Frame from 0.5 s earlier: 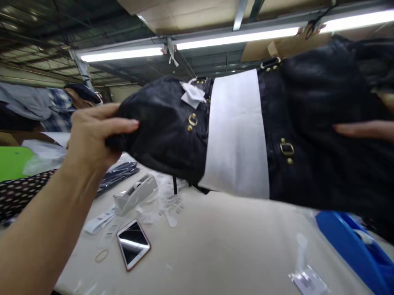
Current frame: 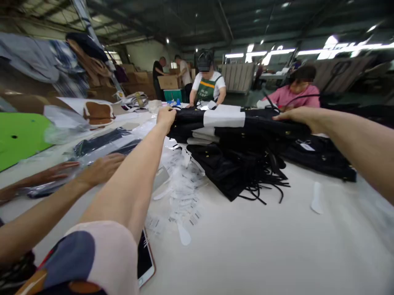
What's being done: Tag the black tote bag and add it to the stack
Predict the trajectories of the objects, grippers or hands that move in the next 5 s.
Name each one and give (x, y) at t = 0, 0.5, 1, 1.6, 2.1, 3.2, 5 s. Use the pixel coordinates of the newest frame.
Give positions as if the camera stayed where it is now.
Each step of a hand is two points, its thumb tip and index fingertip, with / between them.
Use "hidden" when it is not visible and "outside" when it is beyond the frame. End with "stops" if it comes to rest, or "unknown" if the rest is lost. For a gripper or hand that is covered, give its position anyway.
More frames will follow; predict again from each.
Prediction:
left hand: (175, 103)/(174, 107) (178, 193)/(180, 182) (200, 286)/(197, 256) (197, 289)/(191, 257) outside outside unknown

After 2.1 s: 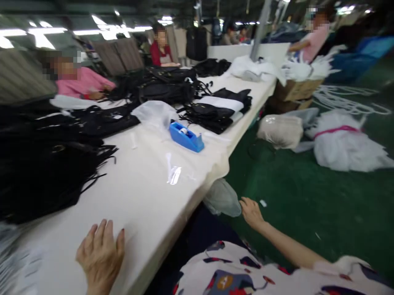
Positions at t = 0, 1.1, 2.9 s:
translucent plastic bag: (222, 197) (231, 190) (264, 198)
left hand: (125, 232)/(113, 220) (212, 191)/(209, 188) (233, 162)/(232, 164)
right hand: (245, 209)/(239, 203) (252, 187)/(249, 191) (316, 202)/(309, 202)

